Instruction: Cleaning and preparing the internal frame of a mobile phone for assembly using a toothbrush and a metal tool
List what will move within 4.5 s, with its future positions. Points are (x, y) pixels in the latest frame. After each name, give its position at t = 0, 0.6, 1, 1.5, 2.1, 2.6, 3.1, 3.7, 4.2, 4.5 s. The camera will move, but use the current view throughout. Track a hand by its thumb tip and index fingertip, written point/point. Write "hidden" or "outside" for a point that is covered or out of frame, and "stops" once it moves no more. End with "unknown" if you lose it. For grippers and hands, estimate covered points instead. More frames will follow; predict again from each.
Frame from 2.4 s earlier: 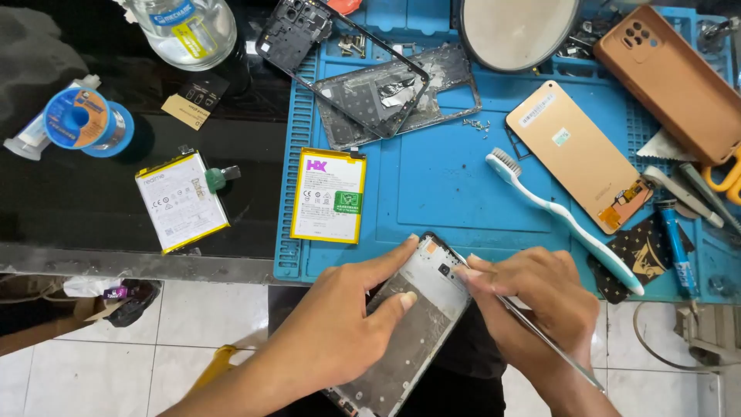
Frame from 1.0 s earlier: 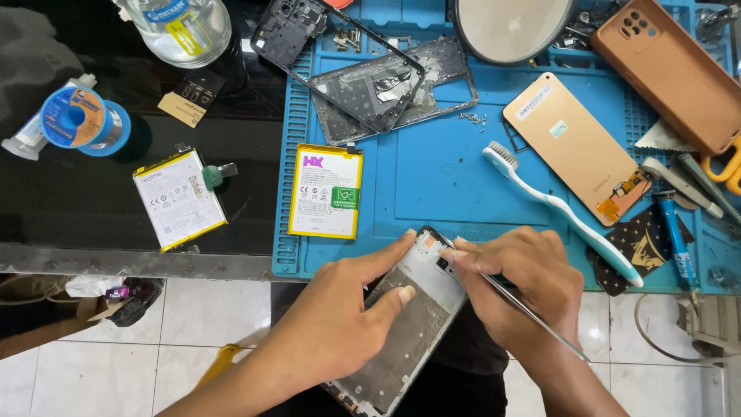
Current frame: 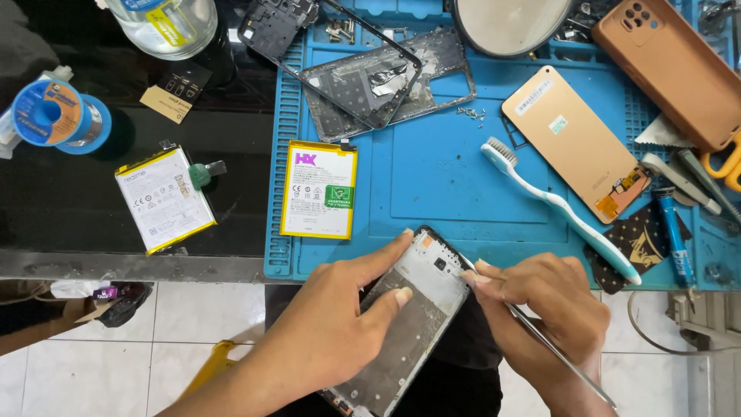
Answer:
metal tweezers: (541, 334) (558, 346) (563, 339) (558, 338) (556, 346) (579, 337) (558, 339) (556, 344) (562, 338) (557, 337)
right hand: (465, 281)/(484, 296) (480, 293)/(502, 306) (482, 293)/(507, 292) (481, 292)/(507, 304) (483, 296)/(500, 306) (493, 291)/(514, 291) (479, 286)/(500, 299) (479, 286)/(497, 294) (481, 283)/(506, 294) (480, 280)/(501, 295)

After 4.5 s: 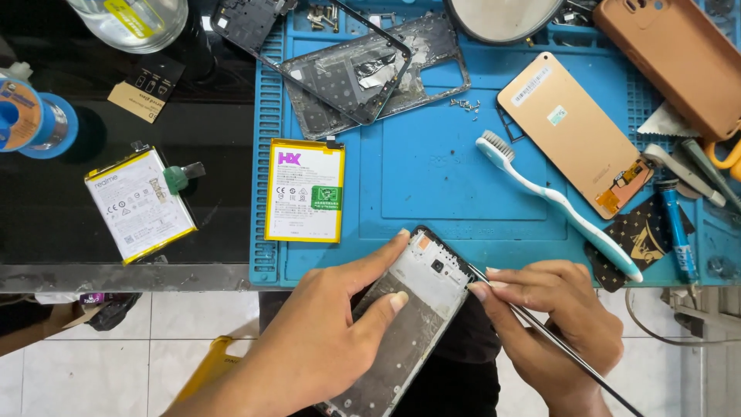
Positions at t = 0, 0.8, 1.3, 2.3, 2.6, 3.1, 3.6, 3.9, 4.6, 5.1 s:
metal tweezers: (556, 342) (549, 343) (526, 317) (513, 302) (553, 347) (556, 344) (527, 308) (548, 327) (588, 305) (610, 296)
white and teal toothbrush: (559, 200) (559, 200) (559, 200) (559, 200) (559, 200) (559, 200) (559, 200) (559, 200) (559, 200) (602, 246)
right hand: (476, 281)/(497, 297) (477, 282)/(491, 296) (449, 257)/(464, 271) (435, 249)/(448, 257) (473, 278)/(488, 296) (475, 280)/(492, 297) (449, 254)/(459, 266) (461, 268)/(475, 280) (611, 231)/(605, 187) (584, 254)/(597, 239)

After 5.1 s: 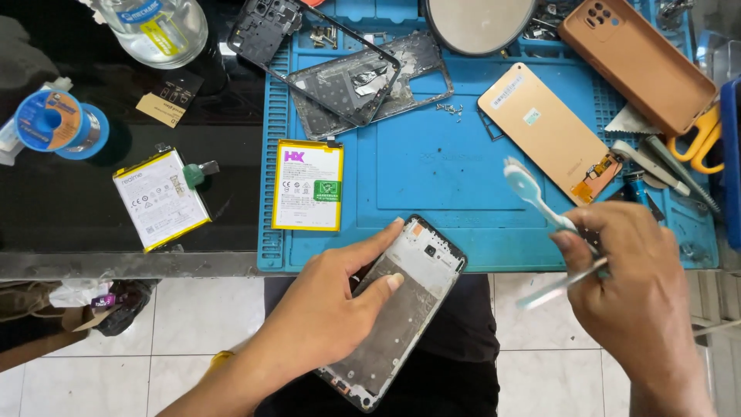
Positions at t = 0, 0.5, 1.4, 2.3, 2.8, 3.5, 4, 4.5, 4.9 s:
metal tweezers: (585, 275) (524, 311) (522, 326) (556, 381) (553, 339) (500, 311) (515, 302) (515, 333) (567, 317)
white and teal toothbrush: (573, 228) (519, 263) (516, 285) (544, 331) (554, 299) (497, 274) (514, 260) (516, 292) (569, 274)
left hand: (393, 281)/(405, 222) (394, 281)/(403, 223) (394, 280)/(403, 223) (396, 280)/(403, 223) (397, 280)/(403, 222) (396, 279)/(387, 214) (392, 283)/(388, 225) (395, 280)/(403, 232) (396, 280)/(402, 231)
right hand: (559, 237)/(571, 225) (510, 270)/(513, 238) (513, 304)/(509, 266) (541, 348)/(534, 311) (551, 308)/(551, 277) (489, 286)/(488, 257) (510, 272)/(507, 245) (506, 302)/(509, 272) (554, 289)/(569, 255)

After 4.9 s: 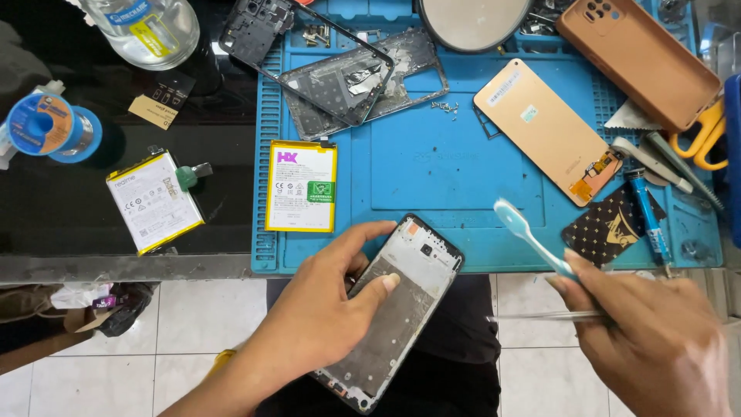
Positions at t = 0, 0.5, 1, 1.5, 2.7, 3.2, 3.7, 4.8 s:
metal tweezers: (567, 316) (654, 278) (554, 331) (536, 325) (538, 313) (503, 319) (511, 326) (489, 325)
white and teal toothbrush: (570, 272) (528, 197) stops
right hand: (554, 287)/(569, 253) (635, 256)/(568, 202) (481, 283)/(493, 286) (470, 282)/(485, 287) (485, 272)/(504, 272) (497, 279)/(467, 245) (514, 293)/(469, 248) (471, 254)/(475, 249)

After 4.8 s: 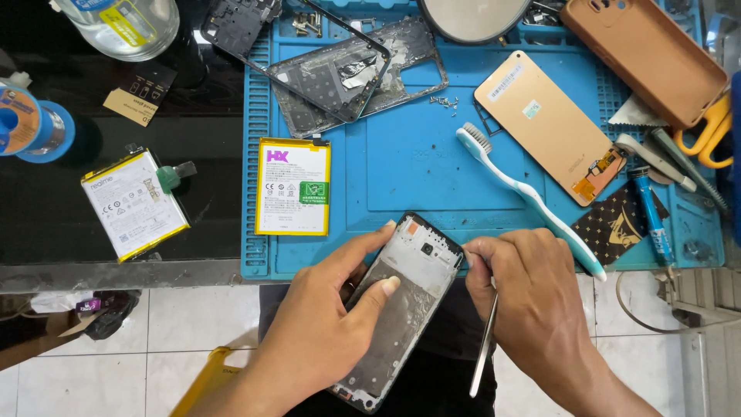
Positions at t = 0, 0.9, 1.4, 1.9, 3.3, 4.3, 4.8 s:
metal tweezers: (489, 328) (572, 346) (545, 325) (722, 350) hidden (604, 338) (608, 348)
green-handled craft knife: (691, 170) (691, 170) (691, 170) (691, 170) (725, 275) (541, 306) (543, 309)
right hand: (470, 254)/(474, 249) (539, 298)/(499, 264) (488, 285)/(496, 284) (712, 267)/(691, 238) (733, 312)/(719, 317) (538, 306)/(555, 304) (538, 313)/(553, 310)

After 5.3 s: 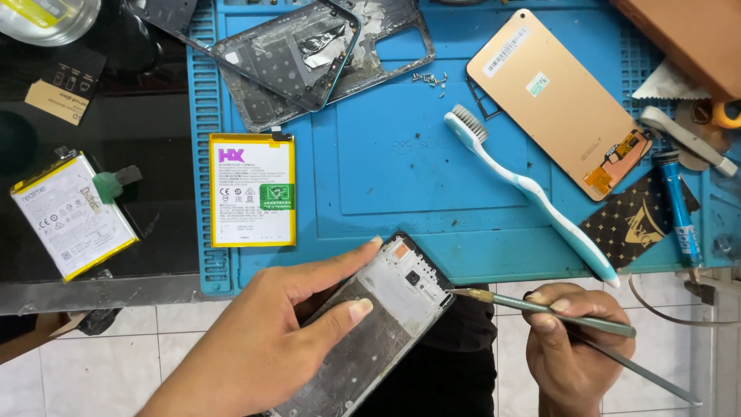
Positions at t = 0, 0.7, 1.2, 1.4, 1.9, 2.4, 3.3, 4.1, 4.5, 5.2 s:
phone internal frame: (357, 334) (354, 332) (355, 333) (355, 332) (359, 338) (358, 336) (395, 312) (526, 271) (538, 274) (549, 272)
metal tweezers: (619, 360) (600, 365) (656, 383) (687, 316) outside (469, 317) (528, 280) (651, 323) (666, 329) (671, 312)
green-handled craft knife: (548, 312) (537, 314) (608, 330) (650, 280) outside outside hidden hidden hidden hidden
left hand: (363, 306)/(379, 242) (362, 303)/(378, 241) (364, 301)/(379, 239) (365, 301)/(380, 235) (364, 302)/(373, 228) (364, 295)/(370, 225) (374, 295)/(391, 209) (378, 375)/(367, 283) (383, 376)/(371, 279) (383, 370)/(383, 287)
right hand: (542, 310)/(558, 309) (531, 314)/(550, 313) (617, 333)/(628, 328) unknown

